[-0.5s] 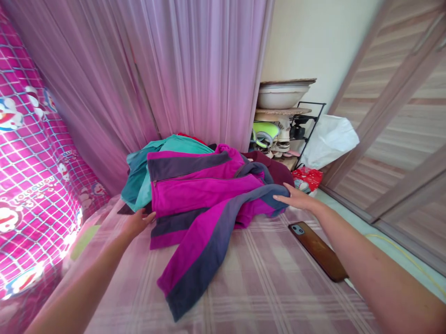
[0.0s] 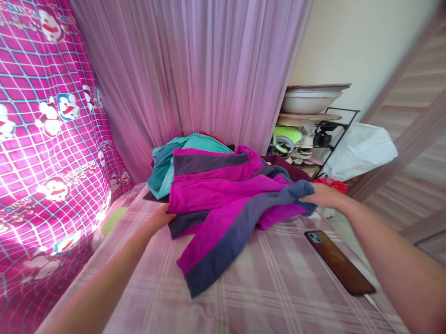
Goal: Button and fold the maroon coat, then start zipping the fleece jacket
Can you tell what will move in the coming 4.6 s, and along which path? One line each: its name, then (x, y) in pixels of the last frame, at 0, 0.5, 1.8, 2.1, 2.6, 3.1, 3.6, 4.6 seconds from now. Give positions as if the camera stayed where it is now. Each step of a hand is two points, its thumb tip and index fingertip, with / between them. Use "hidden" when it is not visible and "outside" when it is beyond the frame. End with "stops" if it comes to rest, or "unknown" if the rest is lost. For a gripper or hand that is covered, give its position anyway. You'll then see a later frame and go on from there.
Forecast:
magenta and gray fleece jacket: (236, 193) (245, 208) (240, 210) (238, 210) (237, 211) (239, 209) (239, 207) (238, 205)
left hand: (179, 217)/(177, 209) (178, 211)/(175, 215) (185, 208)/(181, 212) (187, 202)/(182, 207) (191, 207)/(186, 207) (194, 208)/(188, 210) stops

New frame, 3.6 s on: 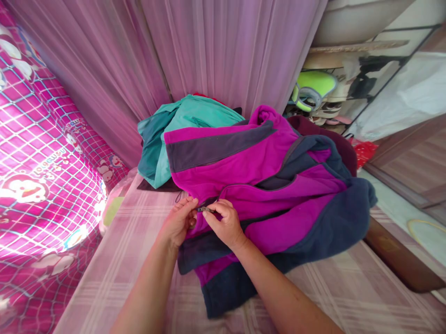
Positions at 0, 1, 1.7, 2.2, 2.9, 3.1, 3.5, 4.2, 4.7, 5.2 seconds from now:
left hand: (200, 199)/(193, 204) (201, 200)/(194, 204) (202, 199)/(193, 203) (198, 199)/(192, 201) (195, 208)/(190, 209) (194, 211)/(189, 212) (198, 215)/(193, 219) (202, 220)/(200, 221) stops
right hand: (206, 210)/(204, 215) (206, 209)/(203, 210) (206, 209)/(207, 207) (212, 208)/(203, 212) (205, 214)/(203, 221) (203, 224)/(200, 223) (206, 222)/(202, 225) (204, 226)/(203, 232) (202, 228)/(204, 235) (205, 223)/(204, 232)

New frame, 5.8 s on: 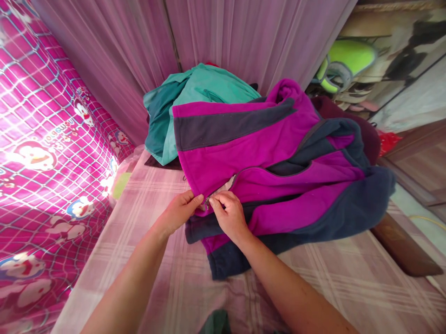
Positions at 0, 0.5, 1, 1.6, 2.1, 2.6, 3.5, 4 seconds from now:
magenta and gray fleece jacket: (272, 174) (269, 177) (270, 179) (270, 177) (266, 182) (264, 182) (266, 188) (265, 187)
left hand: (208, 196)/(206, 202) (202, 190)/(198, 198) (194, 181)/(193, 189) (184, 168)/(184, 179) (177, 159)/(175, 172) unknown
right hand: (211, 197)/(207, 203) (201, 203)/(205, 199) (200, 180)/(201, 186) (196, 169)/(197, 176) (185, 160)/(188, 166) (195, 177)/(197, 178) (187, 193)/(196, 193) (187, 189)/(193, 193)

